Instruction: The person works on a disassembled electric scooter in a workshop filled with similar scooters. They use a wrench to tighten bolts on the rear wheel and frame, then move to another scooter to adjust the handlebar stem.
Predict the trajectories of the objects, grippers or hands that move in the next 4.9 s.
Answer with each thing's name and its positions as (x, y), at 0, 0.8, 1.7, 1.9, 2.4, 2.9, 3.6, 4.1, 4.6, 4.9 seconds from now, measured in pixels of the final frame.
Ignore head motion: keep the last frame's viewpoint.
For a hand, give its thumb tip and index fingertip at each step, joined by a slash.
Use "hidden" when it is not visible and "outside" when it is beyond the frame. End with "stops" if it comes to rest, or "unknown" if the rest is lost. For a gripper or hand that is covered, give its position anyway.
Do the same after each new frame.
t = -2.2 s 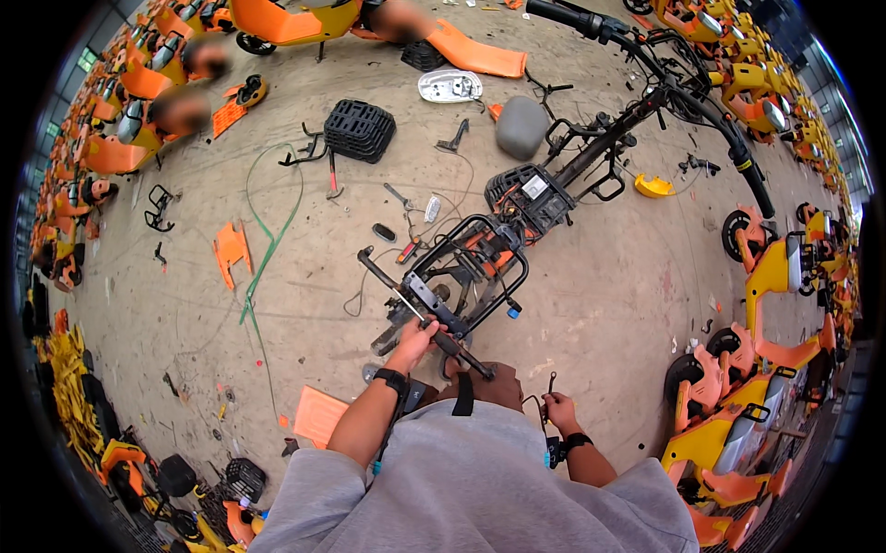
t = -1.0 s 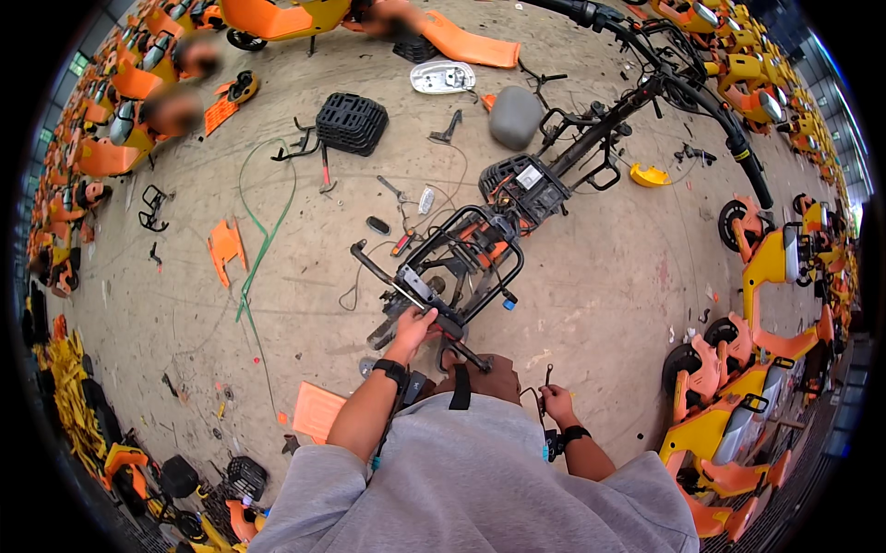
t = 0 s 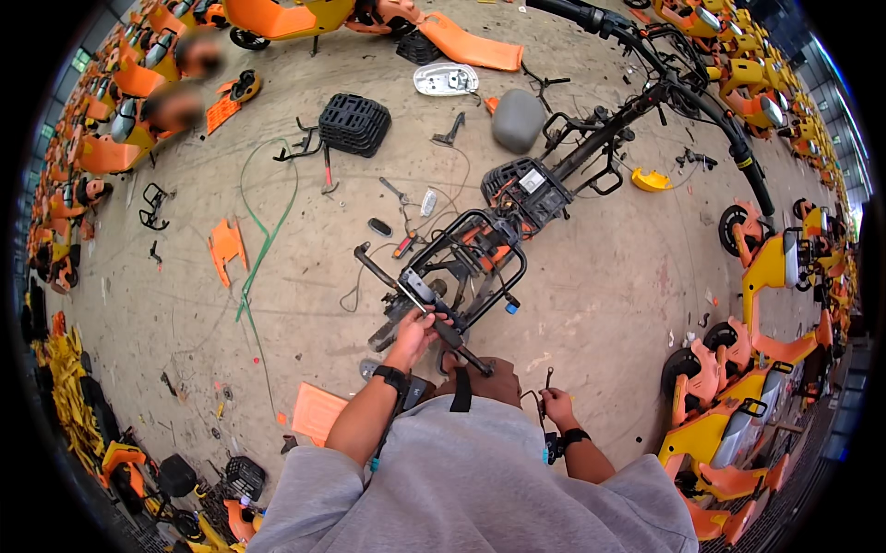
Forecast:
screwdriver with red and black handle: (428, 314) (426, 317) (425, 318) (425, 318) (424, 319) (425, 317) (383, 340) (284, 444) (245, 417) (233, 418)
L-shaped socket wrench: (547, 386) (546, 387) (546, 386) (547, 387) (546, 386) (547, 387) (540, 385) (518, 370) (435, 397) (403, 375)
left hand: (432, 314)/(435, 308) (430, 317)/(432, 311) (434, 313)/(434, 309) (433, 313)/(432, 308) (432, 314)/(433, 309) (432, 311)/(432, 307) (388, 340)/(386, 336) (272, 444)/(279, 440) (235, 418)/(242, 414) (225, 408)/(224, 407)
right hand: (543, 391)/(539, 394) (543, 392)/(540, 394) (543, 391)/(539, 394) (544, 392)/(540, 395) (543, 392)/(540, 394) (544, 392)/(541, 395) (538, 390)/(535, 394) (516, 377)/(515, 381) (439, 406)/(443, 409) (405, 381)/(410, 384)

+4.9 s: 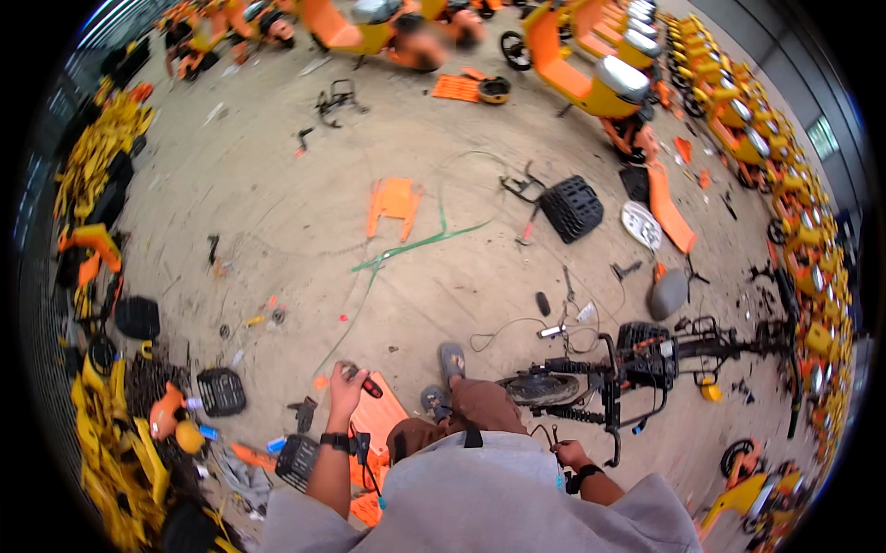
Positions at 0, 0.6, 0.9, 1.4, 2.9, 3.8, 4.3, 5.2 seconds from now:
screwdriver with red and black handle: (363, 380) (397, 255) (361, 194) (367, 171) (607, 164) (668, 243) stops
L-shaped socket wrench: (555, 440) (542, 365) (537, 374) (473, 359) (520, 328) (545, 229) (503, 194) (552, 241)
left hand: (364, 365)/(358, 361) (398, 264)/(398, 253) (364, 198)/(366, 191) (361, 177)/(361, 177) (600, 162)/(601, 162) (665, 236)/(664, 240) (657, 240)/(656, 245) (661, 243)/(660, 248)
right hand: (557, 445)/(554, 448) (543, 364)/(539, 371) (538, 366)/(532, 371) (468, 360)/(461, 364) (519, 321)/(510, 320) (551, 225)/(542, 218) (509, 193)/(510, 187) (545, 251)/(549, 252)

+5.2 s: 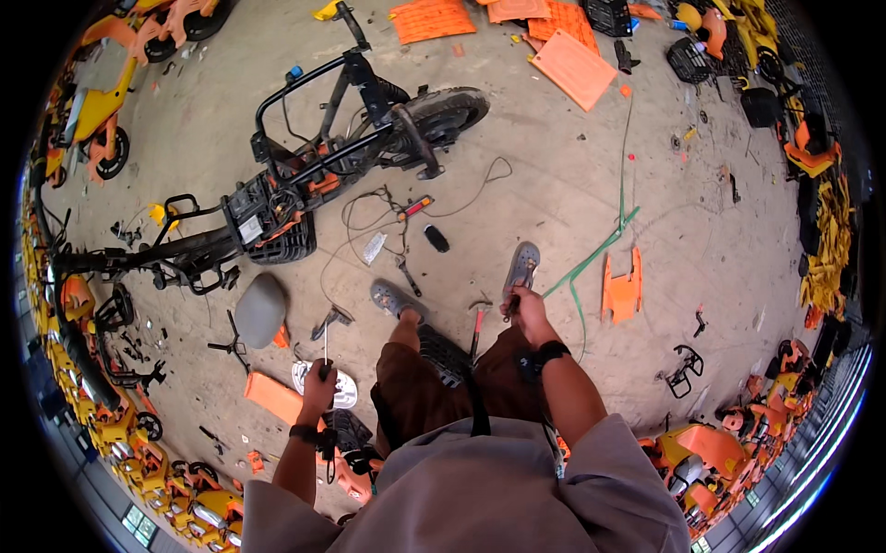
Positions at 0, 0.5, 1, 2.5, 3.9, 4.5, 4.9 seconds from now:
screwdriver with red and black handle: (325, 365) hidden hidden (410, 153) (425, 204) (434, 209) (440, 209)
L-shaped socket wrench: (511, 306) (486, 292) (474, 289) (675, 193) (440, 47) (427, 102) (428, 101)
left hand: (335, 372)/(332, 364) (400, 354)/(397, 354) (354, 374)/(350, 374) (424, 154)/(404, 160) (421, 187)/(429, 210) (422, 196)/(431, 227) (425, 193)/(434, 237)
right hand: (517, 288)/(510, 290) (498, 278)/(492, 282) (468, 286)/(474, 293) (670, 198)/(676, 203) (443, 50)/(449, 50) (431, 105)/(430, 107) (433, 103)/(431, 104)

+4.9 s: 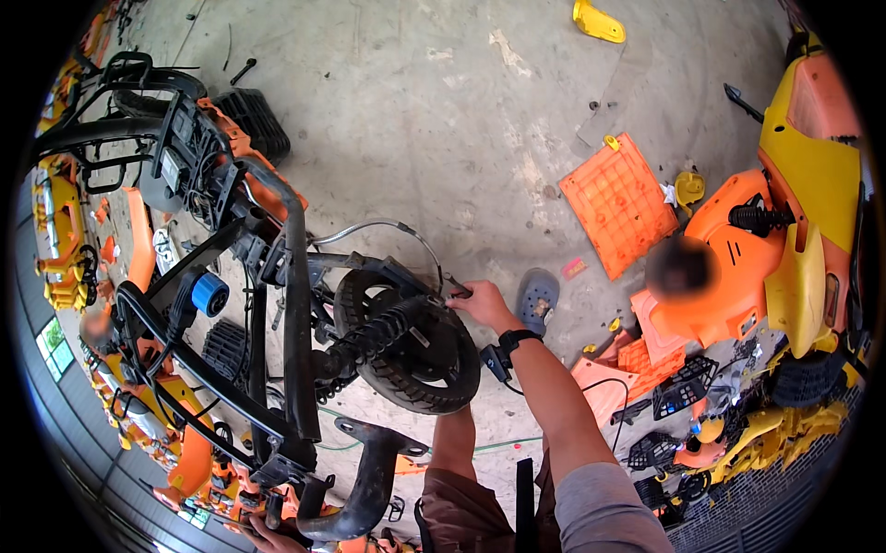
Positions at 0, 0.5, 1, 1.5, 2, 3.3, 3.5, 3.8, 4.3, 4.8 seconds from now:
L-shaped socket wrench: (460, 289) (459, 287) (457, 290) (457, 285) (467, 270) (452, 262) stops
right hand: (454, 303)/(457, 293) (454, 306)/(450, 293) (452, 304)/(453, 293) (451, 299)/(450, 288) (461, 285)/(459, 277) (451, 277)/(446, 265) (451, 283)/(442, 275) stops

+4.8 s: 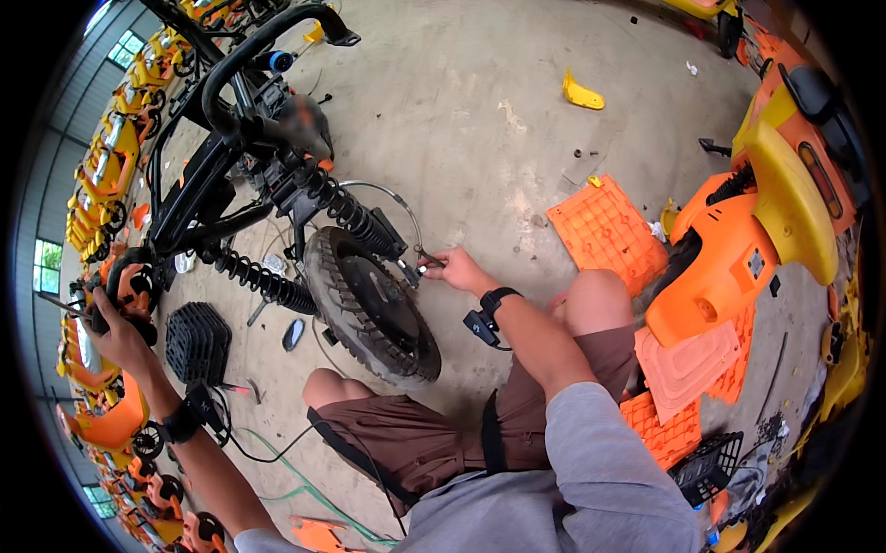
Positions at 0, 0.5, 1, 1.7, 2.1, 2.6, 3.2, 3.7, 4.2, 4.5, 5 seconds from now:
L-shaped socket wrench: (432, 260) (427, 266) (426, 264) (426, 265) (427, 270) (443, 257) stops
right hand: (426, 274)/(421, 264) (421, 278)/(419, 269) (417, 269)/(424, 276) (418, 263)/(429, 273) (419, 263)/(430, 272) (434, 248)/(433, 260) (441, 250)/(441, 263) (438, 253)/(434, 261) stops

